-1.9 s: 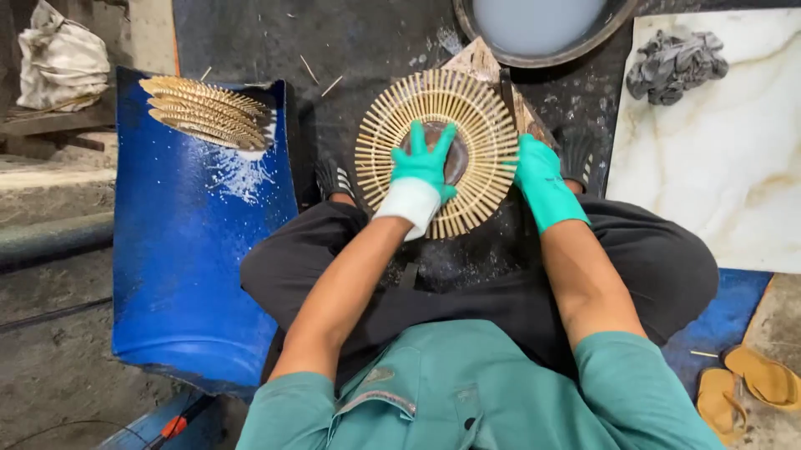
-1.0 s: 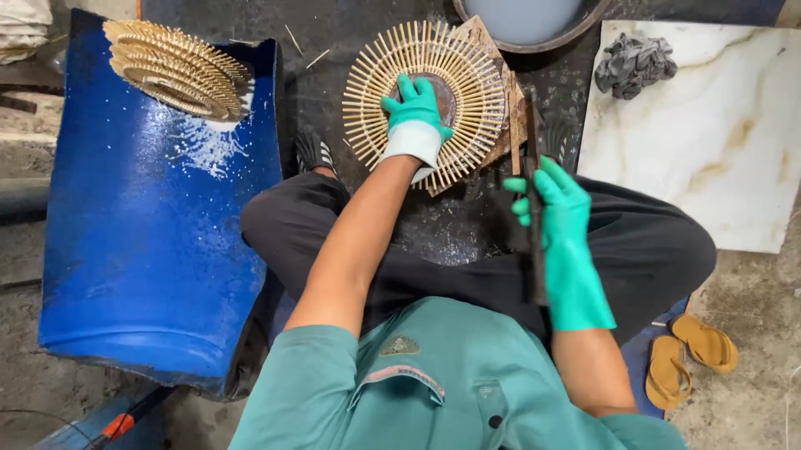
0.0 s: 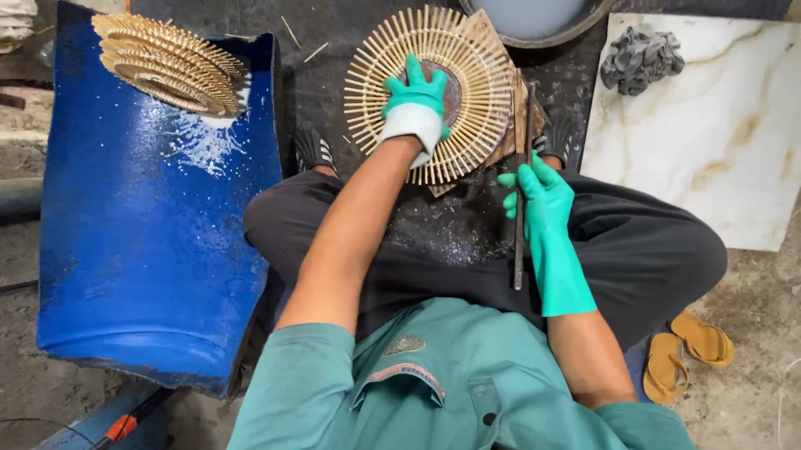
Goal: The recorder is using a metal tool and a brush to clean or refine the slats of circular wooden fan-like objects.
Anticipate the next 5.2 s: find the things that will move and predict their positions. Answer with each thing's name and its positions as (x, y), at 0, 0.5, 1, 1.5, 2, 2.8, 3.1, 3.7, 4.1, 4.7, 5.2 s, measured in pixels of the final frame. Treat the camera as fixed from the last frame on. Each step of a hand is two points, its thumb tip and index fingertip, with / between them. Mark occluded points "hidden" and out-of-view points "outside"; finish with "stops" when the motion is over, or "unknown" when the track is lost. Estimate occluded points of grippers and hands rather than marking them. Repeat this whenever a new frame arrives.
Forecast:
round slatted bamboo ring: (428, 95) (423, 93) (424, 93) (428, 91) (435, 93) (437, 92) (441, 92) stops
long dark metal blade: (523, 188) (521, 184) (523, 188) (521, 187) (525, 187) (526, 194) (529, 189) (532, 193) (536, 194) (538, 191) (542, 191)
left hand: (441, 138)/(443, 70) (442, 135)/(450, 58) (454, 130)/(460, 66) (449, 137)/(459, 58) (462, 130)/(472, 64) (464, 128)/(474, 68) (463, 135)/(474, 62) (463, 133)/(480, 76) (456, 141)/(479, 69) (463, 135)/(484, 83) (454, 138)/(483, 71)

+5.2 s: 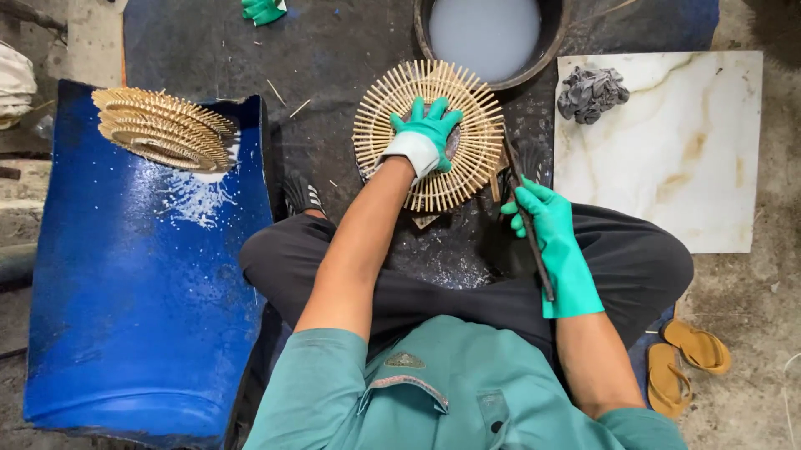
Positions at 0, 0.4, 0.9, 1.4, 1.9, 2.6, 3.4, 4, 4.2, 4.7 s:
round slatted bamboo ring: (428, 135) (425, 133) (423, 131) (422, 128) (421, 129) (418, 127) (419, 126) (418, 123) stops
long dark metal blade: (527, 215) (524, 214) (519, 221) (518, 221) (518, 214) (519, 213) (521, 207) (520, 207) (518, 206) (503, 215)
round turntable with brown hub: (428, 136) (425, 135) (424, 133) (425, 130) (423, 130) (420, 129) (422, 125) (420, 121) stops
left hand: (441, 175)/(460, 115) (440, 172)/(460, 117) (449, 166)/(454, 107) (441, 143)/(439, 93) (440, 137)/(423, 89) (441, 134)/(412, 89) (428, 149)/(396, 90) (432, 146)/(390, 97) (432, 146)/(393, 98) (434, 136)/(385, 105)

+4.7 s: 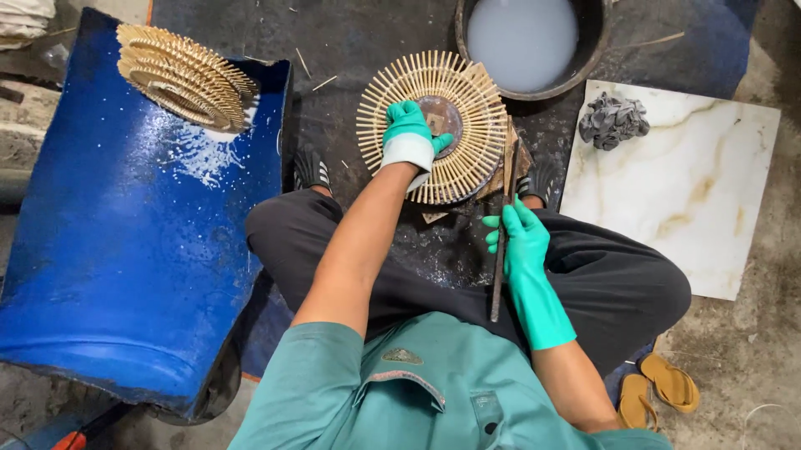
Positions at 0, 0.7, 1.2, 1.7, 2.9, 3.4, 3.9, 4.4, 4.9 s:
round slatted bamboo ring: (432, 126) (435, 130) (446, 138) (444, 139) (439, 137) (441, 135) (439, 132) (439, 141) (435, 138)
long dark metal blade: (504, 230) (509, 232) (513, 240) (521, 235) (516, 232) (518, 239) (513, 236) (516, 238) (520, 231)
round turntable with brown hub: (433, 124) (439, 129) (448, 139) (445, 139) (439, 137) (441, 135) (441, 132) (440, 141) (438, 139)
left hand: (449, 143)/(406, 105) (450, 148)/(426, 104) (469, 167)/(466, 107) (457, 174)/(473, 115) (467, 166)/(468, 114) (466, 164)/(470, 110) (466, 161)/(472, 113) (463, 166)/(464, 111) (466, 164)/(456, 106)
right hand: (508, 208)/(510, 195) (510, 209)/(507, 199) (521, 214)/(521, 204) (524, 210)/(521, 198) (518, 208)/(518, 196) (524, 213)/(523, 201) (512, 208)/(511, 196) (517, 209)/(510, 205) (521, 208)/(518, 198)

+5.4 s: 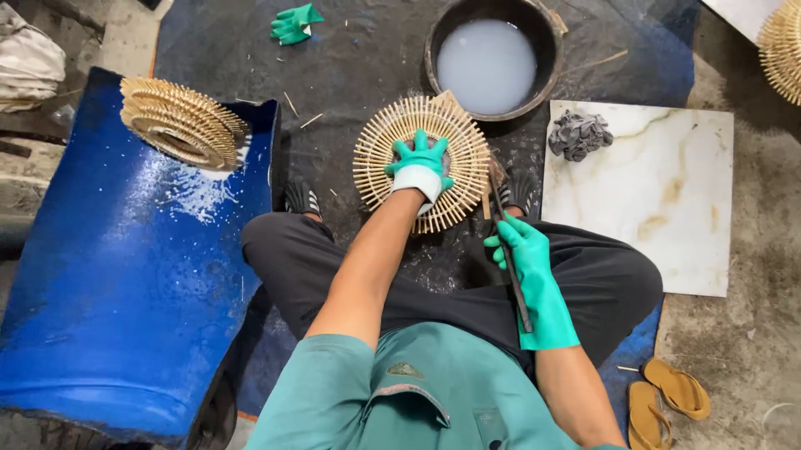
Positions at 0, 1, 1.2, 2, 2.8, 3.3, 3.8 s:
long dark metal blade: (507, 250) (514, 244) (513, 240) (522, 239) (506, 255) (490, 243) (495, 237)
left hand: (449, 186)/(446, 144) (443, 196)/(452, 152) (439, 199)/(454, 156) (445, 196)/(457, 151) (464, 176)/(449, 137) (453, 173)/(442, 139) (450, 184)/(438, 129)
right hand: (498, 225)/(493, 218) (502, 216)/(498, 209) (503, 215)/(498, 206) (510, 218)/(506, 208) (501, 230)/(499, 220) (498, 219)/(497, 209) (495, 216)/(494, 205)

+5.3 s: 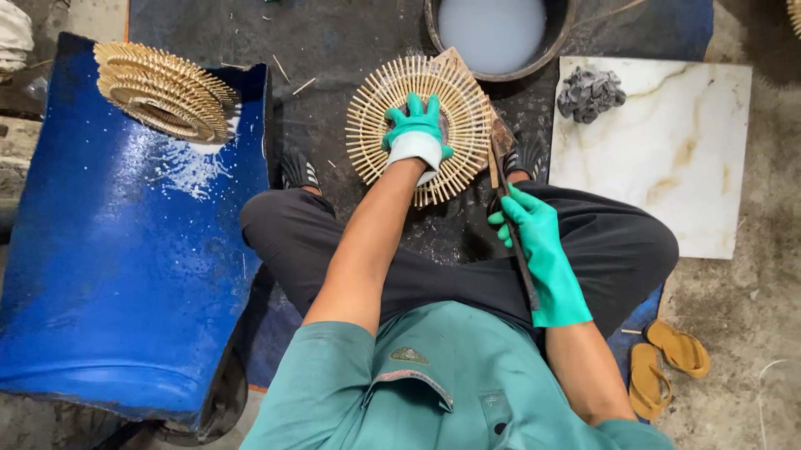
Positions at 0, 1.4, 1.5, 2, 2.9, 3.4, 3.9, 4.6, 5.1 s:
long dark metal blade: (514, 225) (508, 217) (506, 211) (505, 214) (508, 209) (504, 203) (508, 205) (508, 209) (498, 206)
left hand: (450, 156)/(434, 94) (447, 151)/(438, 99) (442, 151)/(436, 102) (441, 157)/(442, 109) (443, 155)/(438, 102) (438, 158)/(433, 100) (436, 159)/(433, 103) (427, 171)/(416, 101) (434, 157)/(403, 109)
right hand: (506, 199)/(505, 184) (500, 192)/(497, 181) (502, 186)/(497, 180) (498, 190)/(494, 178) (502, 182)/(498, 171) (505, 180)/(506, 166) (502, 181)/(499, 167) stops

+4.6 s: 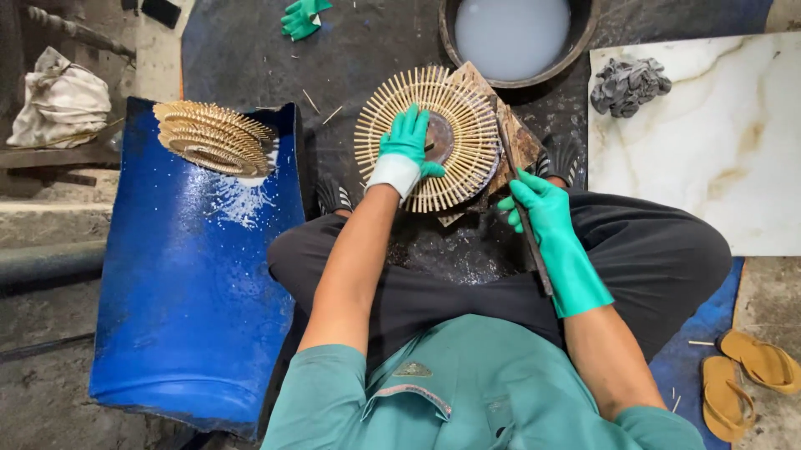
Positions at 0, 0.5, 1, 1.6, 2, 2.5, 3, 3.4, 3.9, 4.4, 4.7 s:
round slatted bamboo ring: (427, 139) (427, 140) (428, 130) (433, 137) (431, 138) (431, 133) (430, 135) (483, 90) (687, 149) (667, 185) (667, 185)
long dark metal blade: (524, 210) (513, 208) (512, 210) (519, 209) (518, 209) (518, 55) (483, 83) (610, 55) (614, 33) (558, 32) (527, 32)
left hand: (440, 177)/(425, 110) (445, 163)/(412, 119) (442, 153)/(409, 116) (432, 168)/(423, 120) (424, 167)/(413, 135) (395, 166)/(391, 158) (380, 179)/(384, 164) (391, 130)/(391, 119) (639, 154)/(634, 145) (548, 162)/(546, 148) (339, 166)/(328, 151)
right hand: (514, 185)/(512, 174) (513, 181)/(514, 169) (506, 189)/(506, 178) (518, 185)/(516, 173) (511, 186)/(511, 175) (477, 87)/(492, 59) (472, 66)/(494, 14) (597, 58)/(593, 46) (617, 36)/(605, 33) (531, 49)/(534, 37) (521, 39)/(513, 38)

